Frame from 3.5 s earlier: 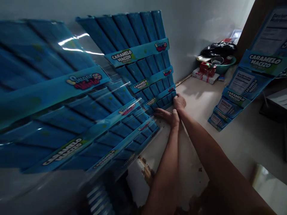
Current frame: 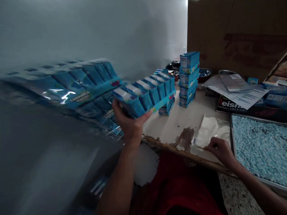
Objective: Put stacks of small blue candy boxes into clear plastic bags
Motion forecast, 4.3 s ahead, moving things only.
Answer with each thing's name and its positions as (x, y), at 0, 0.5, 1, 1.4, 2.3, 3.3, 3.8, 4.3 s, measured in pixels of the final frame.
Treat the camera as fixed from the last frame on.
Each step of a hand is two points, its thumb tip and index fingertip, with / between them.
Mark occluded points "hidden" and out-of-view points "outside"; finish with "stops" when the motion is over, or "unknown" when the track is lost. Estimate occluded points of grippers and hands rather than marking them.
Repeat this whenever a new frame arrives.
tray of blue candy boxes: (166, 121) (174, 146) (180, 166) (178, 153) (178, 153) (178, 153) (178, 164) (180, 156)
clear plastic bag: (212, 134) (208, 95) (189, 125) (182, 120) (179, 117) (183, 124) (179, 154) (181, 154)
right hand: (204, 145)/(212, 149) (191, 107)/(193, 112) (183, 132)/(182, 134) (181, 131)/(180, 135) (190, 132)/(188, 134) (191, 143)/(189, 141) (195, 189)/(193, 194) (185, 189)/(188, 162)

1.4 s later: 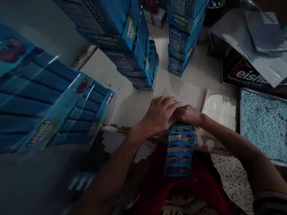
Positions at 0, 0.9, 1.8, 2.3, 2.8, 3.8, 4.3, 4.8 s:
tray of blue candy boxes: (179, 150) (179, 150) (179, 150) (182, 163) (181, 147) (179, 126) (178, 127) (125, 120)
clear plastic bag: (179, 99) (179, 102) (182, 108) (182, 155) (182, 149) (179, 128) (177, 131) (122, 123)
left hand: (173, 115)/(177, 109) (166, 124)/(169, 126) (167, 135)/(170, 137) unknown
right hand: (177, 114)/(176, 118) (197, 126)/(194, 127) (195, 134)/(193, 133) (205, 188)/(202, 191) (190, 179)/(193, 157) (184, 166)/(189, 144) (182, 124)/(186, 108) (126, 121)/(135, 100)

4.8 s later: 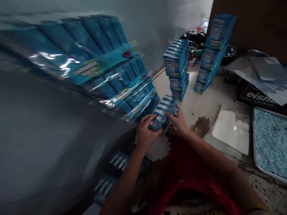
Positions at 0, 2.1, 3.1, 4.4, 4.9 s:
tray of blue candy boxes: (176, 57) (197, 144) (201, 141) stops
clear plastic bag: hidden (207, 108) (199, 105) (199, 112) (200, 118)
left hand: (158, 127)/(154, 115) (190, 152)/(185, 143) (195, 105)/(194, 106) (190, 129)/(188, 131) (190, 128)/(188, 128)
right hand: (164, 115)/(170, 104) (199, 119)/(200, 119) (211, 102)/(208, 106) (212, 134)/(211, 137) (209, 134)/(208, 135)

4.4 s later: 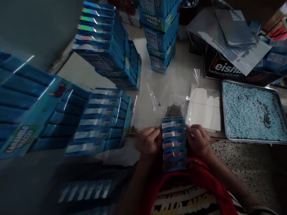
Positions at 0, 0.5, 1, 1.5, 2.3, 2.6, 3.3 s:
tray of blue candy boxes: (174, 143) (174, 143) (178, 146) (178, 136) (177, 121) (175, 121) (176, 119)
clear plastic bag: (170, 100) (173, 106) (175, 130) (176, 132) (177, 121) stops
left hand: (161, 127)/(159, 129) (162, 122)/(160, 123) (163, 161)/(166, 159) (171, 158)/(168, 147) (175, 155)/(158, 137) (171, 148)/(169, 143) (163, 151)/(163, 149)
right hand: (188, 126)/(187, 130) (186, 123)/(184, 125) (194, 156)/(195, 163) (187, 162)/(187, 143) (194, 104)/(195, 91) (178, 101)/(177, 91) (178, 101)/(179, 88)

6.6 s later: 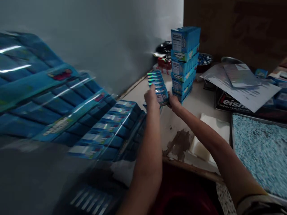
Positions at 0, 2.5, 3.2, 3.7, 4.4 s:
tray of blue candy boxes: (157, 85) (173, 174) (170, 171) stops
clear plastic bag: hidden hidden (176, 121) (172, 120) (167, 128)
left hand: (152, 81)/(157, 86) (158, 184)/(163, 169) (170, 128)/(172, 126) (166, 129)/(166, 132) (157, 143)/(159, 144)

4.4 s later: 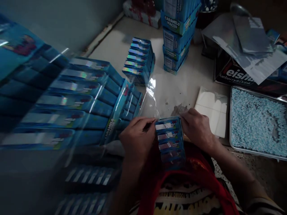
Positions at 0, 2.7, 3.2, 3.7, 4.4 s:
tray of blue candy boxes: (170, 143) (179, 134) (173, 138) (175, 130) (178, 121)
clear plastic bag: (164, 102) (178, 132) (174, 132) (176, 128) (178, 122)
left hand: (153, 119)/(156, 119) (168, 150)/(168, 134) (161, 152)/(163, 137) (169, 167)/(163, 138) (171, 146)/(165, 133)
right hand: (182, 116)/(182, 122) (174, 101)/(181, 105) (190, 87)/(184, 98) (200, 127)/(202, 121) (184, 147)/(184, 139)

